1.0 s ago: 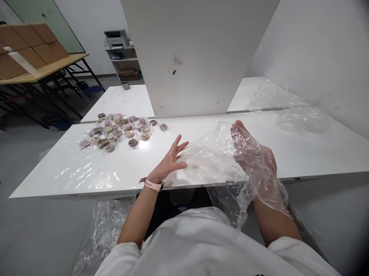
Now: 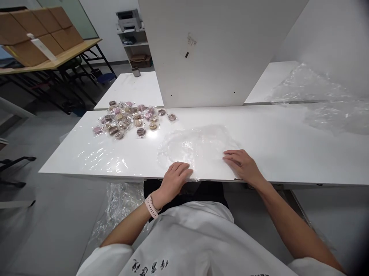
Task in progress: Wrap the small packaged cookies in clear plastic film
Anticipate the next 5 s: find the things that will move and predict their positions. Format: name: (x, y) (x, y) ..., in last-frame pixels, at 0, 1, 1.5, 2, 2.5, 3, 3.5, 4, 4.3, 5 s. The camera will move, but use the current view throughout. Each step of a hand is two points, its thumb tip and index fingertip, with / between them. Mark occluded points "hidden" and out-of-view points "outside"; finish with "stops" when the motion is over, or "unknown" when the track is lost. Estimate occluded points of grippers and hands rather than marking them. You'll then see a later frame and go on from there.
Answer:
clear plastic film sheet: (199, 150) (237, 84) (207, 126) (205, 141) (202, 147) (201, 149) (201, 148) (200, 150) (201, 148) (209, 147)
pair of tan packaged cookies: hidden hidden hidden hidden hidden hidden hidden hidden (141, 108) (207, 161)
left hand: (189, 179)/(193, 174) (131, 35)/(133, 42) (145, 150)/(145, 154) (149, 153)/(155, 147) (163, 115)/(166, 107) (161, 124)/(158, 115) (157, 121)/(157, 117) (156, 113)/(154, 110) (152, 104)/(150, 107) (193, 190)/(200, 167)

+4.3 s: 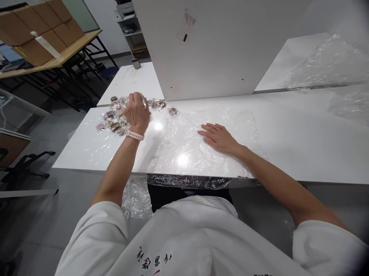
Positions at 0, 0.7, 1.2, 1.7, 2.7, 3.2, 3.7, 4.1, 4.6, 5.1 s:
clear plastic film sheet: (202, 144) (209, 144) (209, 142) (209, 142) (210, 136) (210, 137) (208, 136) (209, 136) (207, 133) (204, 128)
pair of tan packaged cookies: (138, 103) (207, 159) (207, 159) (211, 151) (211, 149) (210, 147) (209, 147) (205, 140) (205, 140) (202, 128)
left hand: (149, 99)/(148, 102) (194, 187)/(200, 164) (178, 157)/(181, 157) (215, 177)/(216, 156) (208, 150)/(204, 149) (204, 142)/(206, 142) (207, 142)/(207, 144) (192, 144)/(192, 146) (195, 146)/(202, 138) (192, 116)/(190, 123)
right hand: (205, 139)/(197, 132) (220, 179)/(215, 168) (226, 159)/(227, 164) (220, 151)/(223, 155) (219, 154)/(216, 153) (223, 145)/(226, 148) (216, 153)/(210, 149) (216, 136)/(214, 141) (210, 144)/(207, 139) (212, 124)/(212, 127)

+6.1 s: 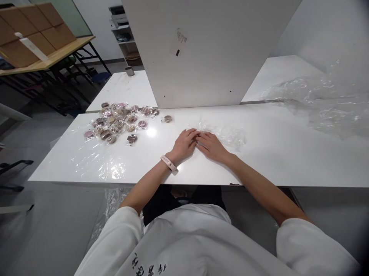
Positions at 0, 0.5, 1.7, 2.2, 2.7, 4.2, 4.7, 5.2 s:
clear plastic film sheet: (213, 137) (209, 135) (200, 134) (260, 84) (247, 101) hidden hidden hidden
pair of tan packaged cookies: (198, 137) (203, 136) (200, 134) (260, 84) (247, 101) hidden hidden hidden
clear plastic film sheet: (339, 120) (339, 120) (339, 120) (339, 120) (342, 113) (195, 150) (278, 149) (226, 157)
left hand: (196, 142)/(201, 134) (197, 142)/(201, 138) (196, 128)/(194, 123) (192, 128)/(194, 124) (191, 128)/(195, 126) (138, 121)/(133, 113) (241, 185)/(243, 178) (272, 213)/(251, 226)
right hand: (197, 145)/(192, 140) (217, 142)/(215, 131) (202, 140)/(198, 129) (253, 95)/(261, 87) (302, 113)/(309, 113) (241, 127)/(242, 130) unknown

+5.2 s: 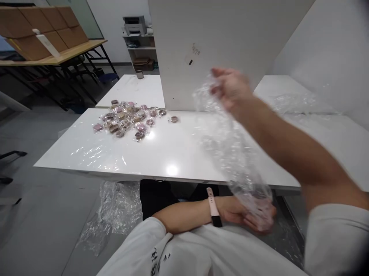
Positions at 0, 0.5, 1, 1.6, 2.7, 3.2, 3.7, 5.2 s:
clear plastic film sheet: (231, 150) (177, 150) (189, 148) (194, 148) (204, 150) (206, 146) (208, 149) (217, 151)
pair of brown and pink packaged cookies: hidden hidden hidden (143, 128) (192, 154) (192, 154) (192, 153) (187, 148)
left hand: (267, 199)/(250, 212) (178, 183)/(169, 198) (136, 151)/(136, 152) (146, 131)/(147, 126) (169, 182)/(173, 174) (183, 152)/(189, 144) (187, 154)/(186, 154) (172, 150)/(177, 148)
right hand: (217, 83)/(209, 70) (206, 140)/(202, 133) (214, 148)/(210, 137) (192, 161)/(186, 153) (200, 179)/(191, 174) (197, 143)/(195, 136) (199, 153)/(195, 153) (194, 160)/(188, 150)

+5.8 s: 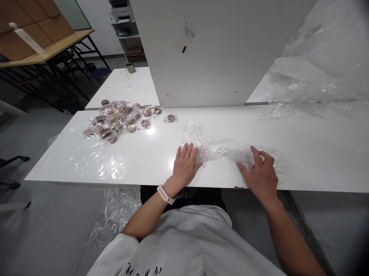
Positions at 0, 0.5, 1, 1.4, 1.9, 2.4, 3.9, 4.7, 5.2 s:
clear plastic film sheet: (228, 152) (226, 147) (200, 136) (196, 142) (198, 142) (196, 143) (254, 95) hidden hidden
pair of brown and pink packaged cookies: (199, 153) (201, 154) (193, 152) (196, 156) (196, 153) (192, 149) (254, 94) hidden hidden
clear plastic film sheet: (314, 92) (314, 92) (314, 92) (314, 92) (314, 92) (314, 92) (314, 92) (285, 140) (260, 149)
left hand: (198, 160)/(199, 151) (198, 156)/(200, 153) (193, 155)/(194, 151) (195, 163)/(198, 151) (194, 156)/(188, 158) (191, 141)/(186, 145) (186, 131)/(191, 130) (198, 137)/(198, 143) (177, 141)/(175, 143)
right hand: (238, 162)/(244, 152) (238, 161)/(238, 160) (197, 155)/(190, 153) (205, 164)/(197, 153) (204, 154)/(198, 149) (197, 155)/(193, 147) (251, 90)/(252, 87) (208, 191)/(205, 174) (259, 137)/(261, 135)

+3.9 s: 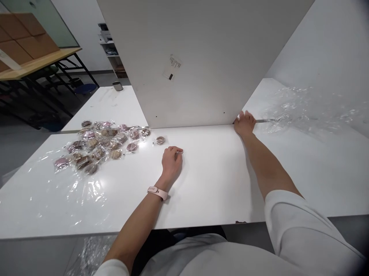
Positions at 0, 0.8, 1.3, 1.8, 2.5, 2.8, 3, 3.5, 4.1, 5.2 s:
clear plastic film sheet: (311, 110) (301, 210) (293, 246) (258, 216) (259, 266) (238, 213) (233, 208) (225, 207) (235, 192) (249, 223)
pair of purple packaged cookies: hidden hidden hidden hidden hidden hidden hidden (143, 155) (135, 141) (191, 191)
left hand: (177, 155)/(183, 153) (191, 164)/(191, 169) (167, 178)/(165, 180) (142, 211)/(138, 214) (127, 269)/(136, 273) (133, 177)/(132, 160) (163, 148)/(150, 129) (150, 163)/(150, 155) (137, 147)/(144, 141) (156, 193)/(143, 177)
right hand: (239, 111)/(239, 108) (208, 239)/(202, 218) (254, 161)/(254, 156) unknown

